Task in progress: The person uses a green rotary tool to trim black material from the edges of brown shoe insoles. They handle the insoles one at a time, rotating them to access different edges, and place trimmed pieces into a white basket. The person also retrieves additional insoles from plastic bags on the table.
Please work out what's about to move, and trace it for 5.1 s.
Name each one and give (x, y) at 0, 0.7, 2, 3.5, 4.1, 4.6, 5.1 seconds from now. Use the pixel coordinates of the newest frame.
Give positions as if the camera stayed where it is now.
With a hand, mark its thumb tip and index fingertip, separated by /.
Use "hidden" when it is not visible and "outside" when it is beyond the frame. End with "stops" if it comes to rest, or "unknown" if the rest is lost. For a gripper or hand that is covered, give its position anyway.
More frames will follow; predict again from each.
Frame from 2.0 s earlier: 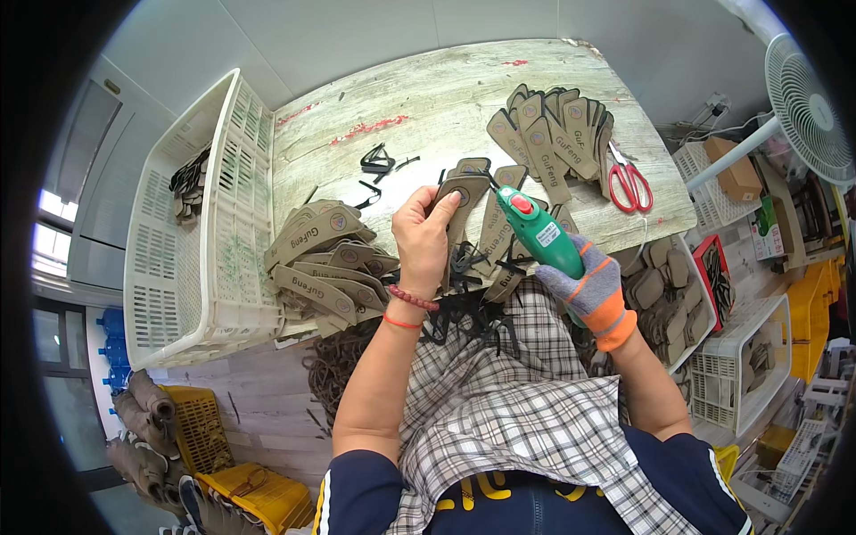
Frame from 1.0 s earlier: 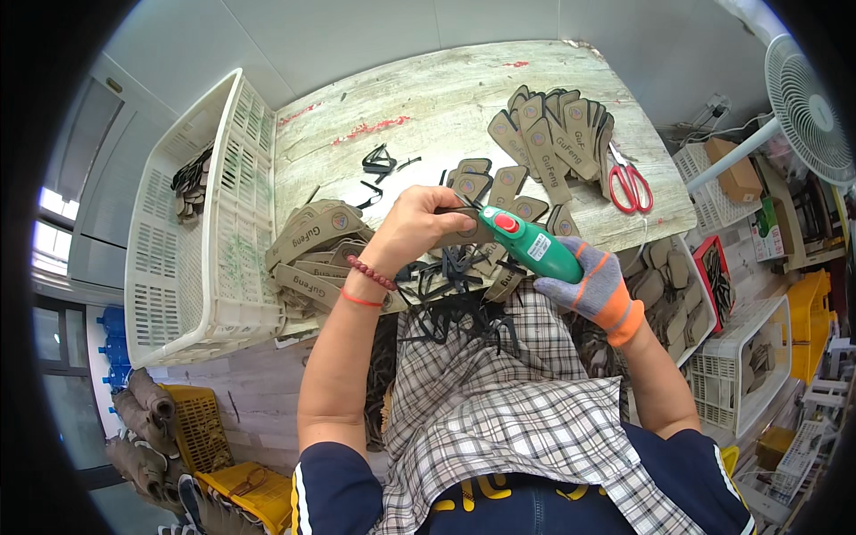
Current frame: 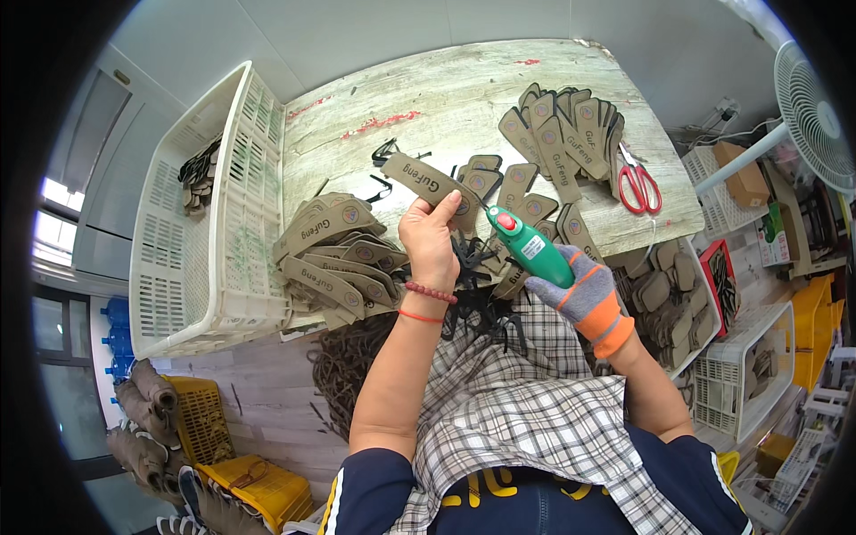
green electric trimming tool: (530, 246) (536, 237) (531, 227) (554, 236) (552, 247) (543, 243) (541, 248)
brown insole piece: (428, 183) (413, 198) hidden hidden hidden hidden hidden
brown insole piece: (477, 189) (477, 189) (476, 182) (485, 205) (482, 206) (501, 224) (469, 162)
left hand: (454, 192)/(452, 192) (429, 199)/(427, 195) (448, 170)/(441, 169) (469, 189)/(472, 187) (465, 195)/(465, 194) (483, 211)/(477, 212) (410, 188)/(413, 187)
right hand: (528, 285)/(550, 251) (536, 276)/(554, 244) (529, 264)/(546, 239) (556, 276)/(570, 242) (557, 289)/(570, 248) (547, 290)/(561, 248) (550, 284)/(563, 253)

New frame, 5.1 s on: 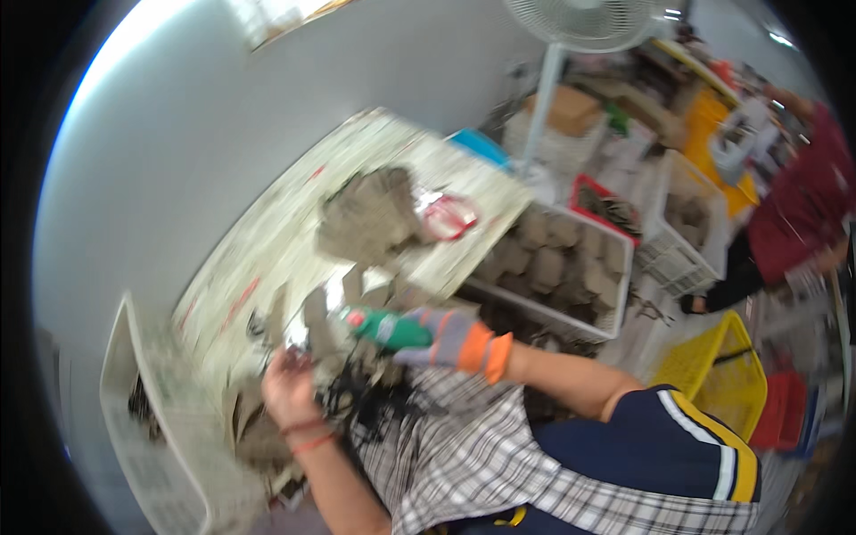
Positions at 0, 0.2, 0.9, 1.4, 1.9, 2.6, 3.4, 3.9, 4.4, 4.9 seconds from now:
green electric trimming tool: (392, 329) (392, 331) (380, 338) (412, 311) (467, 285) (360, 269) (378, 268) stops
brown insole piece: (278, 321) (307, 323) (301, 336) (229, 379) hidden hidden hidden hidden hidden hidden
white plastic bag with loop handles: hidden hidden hidden hidden hidden (845, 310) (845, 310) (845, 310) (845, 310) (794, 306)
left hand: (279, 346)/(280, 344) (314, 335)/(312, 332) (321, 329)/(308, 323) (246, 366)/(247, 361) (410, 301)/(381, 277) (337, 317)/(323, 303) (333, 307)/(320, 296) stops
right hand: (401, 359)/(405, 324) (409, 361)/(416, 326) (398, 367)/(404, 332) (427, 340)/(435, 308) (472, 310)/(484, 293) (378, 259)/(383, 231) (804, 259)/(819, 285) (808, 304)/(816, 340) (817, 318)/(826, 358) (813, 266)/(814, 274)

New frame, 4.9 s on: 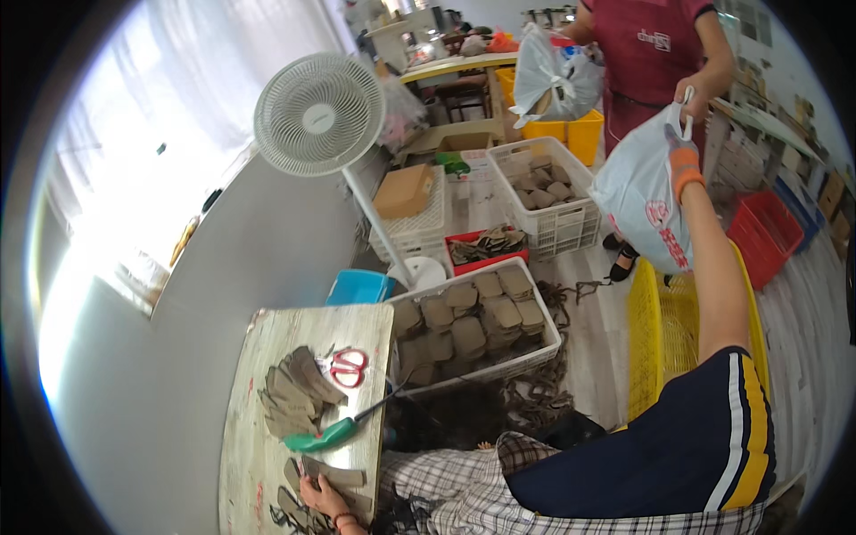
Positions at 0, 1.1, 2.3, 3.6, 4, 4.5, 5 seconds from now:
green electric trimming tool: (324, 437) (324, 437) (308, 440) (375, 483) (370, 477) stops
white plastic bag with loop handles: (647, 195) (221, 461) outside stops
brown insole piece: hidden (336, 494) (336, 494) (344, 498) (346, 492) (356, 508) (351, 513)
left hand: (321, 479)/(306, 477) (247, 518)/(247, 504) (330, 488)/(324, 497) (328, 505)/(329, 505) (336, 499)/(337, 498) (336, 506)/(336, 503) (331, 508)/(333, 505)
right hand: (657, 128)/(668, 130) (153, 425)/(140, 420) (331, 447)/(315, 425) (398, 496)/(394, 473) (392, 492)/(389, 472) stops

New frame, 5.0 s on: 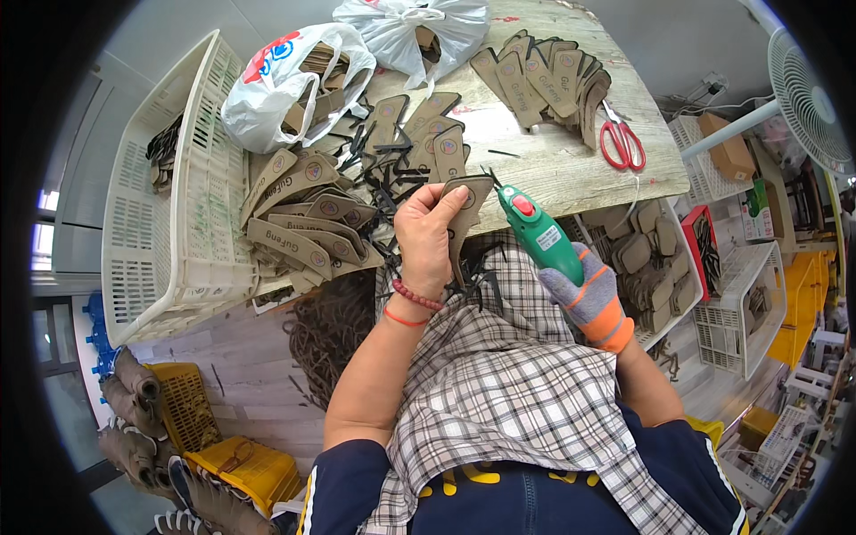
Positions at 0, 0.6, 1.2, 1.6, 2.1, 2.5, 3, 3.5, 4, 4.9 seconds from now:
green electric trimming tool: (542, 234) (540, 250) (532, 248) (561, 219) (537, 235) (536, 232) (540, 224) (559, 217) (545, 203) (544, 198)
brown insole piece: (463, 218) (448, 205) (451, 234) (409, 120) (423, 159) (435, 169) (368, 175) hidden hidden hidden
brown insole piece: (449, 154) (449, 154) (449, 154) (449, 154) (449, 154) (449, 154) (449, 154) (458, 163) (471, 163) (500, 188)
left hand: (461, 188)/(464, 188) (452, 196)/(451, 193) (473, 220)/(468, 217) (391, 155)/(385, 149) (454, 177)/(441, 167) (464, 182)/(450, 170) (387, 176)/(369, 166) (454, 159)/(432, 140) (444, 147)/(442, 147) (480, 172)/(481, 175)
right hand: (540, 276)/(551, 255) (546, 291)/(554, 262) (539, 289)/(548, 257) (554, 264)/(565, 238) (534, 275)/(552, 247) (532, 272)/(550, 246) (540, 261)/(553, 238) (553, 251)/(563, 239) (532, 243)/(549, 225) (532, 235)/(550, 216)

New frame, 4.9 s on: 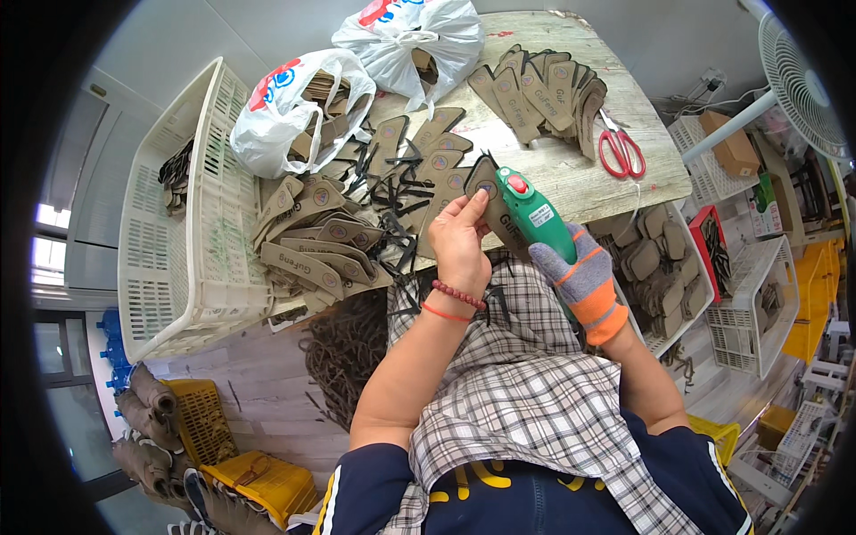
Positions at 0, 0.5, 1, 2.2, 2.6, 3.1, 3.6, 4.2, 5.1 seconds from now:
green electric trimming tool: (536, 215) (547, 221) (550, 232) (552, 232) (537, 247) (537, 246) (537, 246) (547, 239) (536, 226)
brown insole piece: (496, 207) (473, 218) (462, 208) (422, 164) (435, 192) (449, 194) (459, 199) (387, 199) hidden
brown insole piece: (444, 201) (444, 201) (444, 201) (444, 201) (444, 201) (444, 201) (444, 201) (444, 201) (478, 180)
left hand: (480, 191)/(482, 194) (466, 191)/(465, 187) (463, 189)/(464, 186) (391, 157)/(385, 153) (456, 198)/(451, 191) (473, 203)/(468, 196) (478, 212)/(480, 205) (390, 196)/(383, 187) (459, 164)/(455, 163)
right hand: (532, 250)/(551, 230) (544, 258)/(560, 235) (552, 270)/(566, 240) (552, 269)/(566, 242) (539, 283)/(554, 257) (537, 282)/(553, 254) (538, 281)/(553, 254) (546, 276)/(561, 250) (534, 261)/(552, 244)

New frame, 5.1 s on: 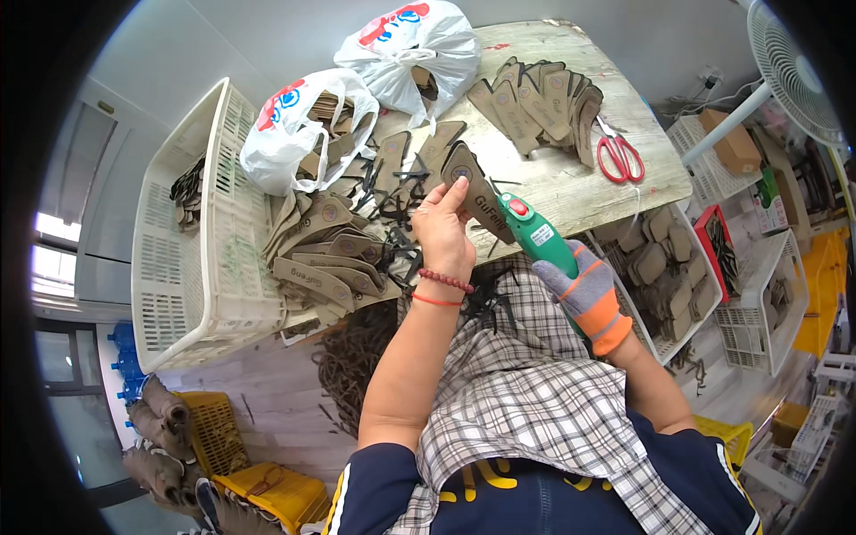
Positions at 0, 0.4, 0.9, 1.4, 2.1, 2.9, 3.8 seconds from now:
green electric trimming tool: (538, 235) (546, 232) (550, 232) (552, 236) (552, 257) (555, 248) (539, 248)
brown insole piece: (477, 194) (500, 209) (489, 234) (478, 228) (469, 222) (454, 206) (452, 204)
left hand: (461, 178)/(457, 178) (487, 195)/(487, 193) (480, 210)/(484, 207) (476, 204)/(479, 200) (470, 217)/(469, 215) (443, 219)/(445, 217) (481, 220)/(467, 207)
right hand: (536, 270)/(554, 252) (541, 265)/(557, 251) (547, 267)/(563, 249) (550, 274)/(566, 250) (557, 295)/(568, 262) (554, 284)/(569, 256) (540, 283)/(556, 261)

